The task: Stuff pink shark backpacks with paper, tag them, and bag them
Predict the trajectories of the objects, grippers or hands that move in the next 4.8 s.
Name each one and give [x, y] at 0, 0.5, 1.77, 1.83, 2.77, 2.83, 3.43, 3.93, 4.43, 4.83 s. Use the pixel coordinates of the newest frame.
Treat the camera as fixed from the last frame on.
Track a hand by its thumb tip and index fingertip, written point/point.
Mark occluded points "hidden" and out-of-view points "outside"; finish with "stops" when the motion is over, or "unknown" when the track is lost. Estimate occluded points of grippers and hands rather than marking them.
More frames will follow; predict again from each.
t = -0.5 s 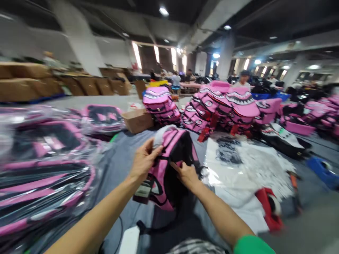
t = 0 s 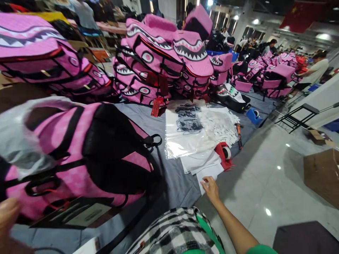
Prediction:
white tissue paper sheet: [209, 178] [210, 179] [206, 174] [206, 176] [130, 210] [124, 226] [82, 242] outside [80, 210] [85, 209]
right hand: [199, 181]/[199, 181] [202, 178]/[202, 182] [203, 154]/[204, 157] [197, 159]/[200, 163] [137, 195]/[139, 192] [127, 209]/[128, 208] [88, 215]/[103, 210] [62, 176]/[73, 181] [57, 168]/[80, 170] [57, 164]/[66, 163]

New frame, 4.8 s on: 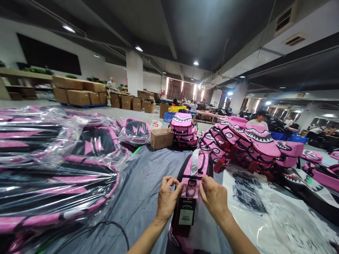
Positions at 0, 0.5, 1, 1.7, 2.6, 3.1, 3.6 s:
pink and black shark backpack: [193, 198] [193, 198] [193, 198] [193, 198] [196, 198] [198, 199] [202, 203]
white tissue paper sheet: [202, 219] [196, 223] [197, 213] [187, 213] [181, 209] [185, 216] [194, 198]
left hand: [182, 181]/[179, 187] [185, 175]/[181, 181] [186, 173]/[184, 176] [189, 174]/[183, 180] [182, 174]/[185, 176] [188, 177]/[189, 175] [193, 172]/[189, 181]
right hand: [202, 183]/[201, 183] [199, 177]/[201, 179] [202, 176]/[207, 182] [189, 180]/[186, 183] [190, 174]/[185, 175] [188, 170]/[187, 173] [198, 178]/[196, 182]

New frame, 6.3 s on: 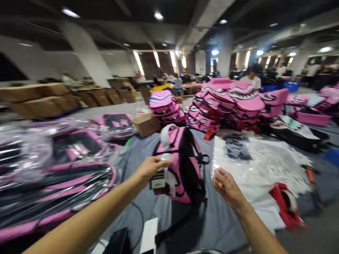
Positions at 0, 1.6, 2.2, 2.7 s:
pink and black shark backpack: [179, 164] [169, 167] [169, 167] [167, 164]
white tissue paper sheet: [169, 173] [167, 173] [164, 174] [159, 179]
left hand: [173, 162]/[166, 167] [166, 156]/[165, 160] [165, 155]/[163, 162] unknown
right hand: [214, 171]/[216, 178] [168, 160]/[166, 160] [162, 161]/[163, 164] [154, 166]/[155, 173]

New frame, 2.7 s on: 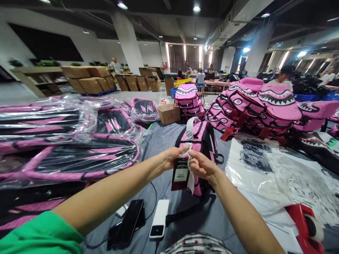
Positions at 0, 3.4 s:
pink and black shark backpack: [197, 154] [188, 164]
right hand: [187, 152]/[185, 159] [168, 153]/[164, 148]

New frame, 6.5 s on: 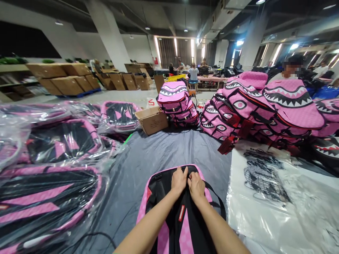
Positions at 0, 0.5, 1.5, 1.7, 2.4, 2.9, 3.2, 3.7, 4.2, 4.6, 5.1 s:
pink and black shark backpack: [177, 215] [178, 214] [178, 226] [177, 220] [180, 210] [184, 225] [186, 211] [183, 214] [184, 219] [188, 229] [185, 230]
left hand: [187, 168]/[184, 171] [176, 166]/[174, 173] [192, 166]/[189, 166] [184, 170]/[183, 170] [169, 177]/[168, 170] [172, 195]/[177, 193] [177, 174]/[177, 177] [191, 191]/[189, 178] [192, 192]/[189, 179] [167, 205]/[170, 196] [169, 250]/[173, 248]
right hand: [189, 179]/[188, 179] [195, 190]/[194, 194] [184, 192]/[178, 191] [185, 229]/[181, 231] [182, 177]/[182, 167] [194, 194]/[192, 188] [190, 176]/[192, 175] [197, 174]/[192, 169] [200, 175]/[198, 167] [183, 239]/[182, 219] [190, 234]/[178, 221]

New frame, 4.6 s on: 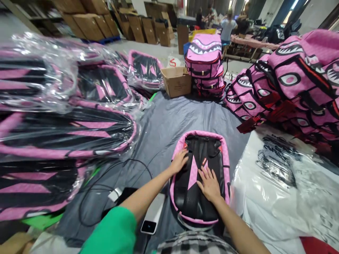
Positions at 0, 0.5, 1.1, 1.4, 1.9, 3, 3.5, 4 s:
pink and black shark backpack: [200, 178] [198, 178] [198, 176] [199, 174] [197, 178] [193, 182] [195, 170] [195, 170]
left hand: [187, 158]/[189, 153] [187, 184]/[189, 185] [202, 198]/[201, 192] [201, 193]/[200, 193] [196, 179]/[198, 167] [194, 198]/[194, 184] [204, 187]/[210, 177] [211, 187]/[210, 175]
right hand: [197, 182]/[197, 170] [202, 181]/[194, 170] [198, 179]/[193, 169] [206, 173]/[200, 166] [190, 217]/[190, 213] [221, 185]/[218, 179] [253, 179]/[253, 184] unknown

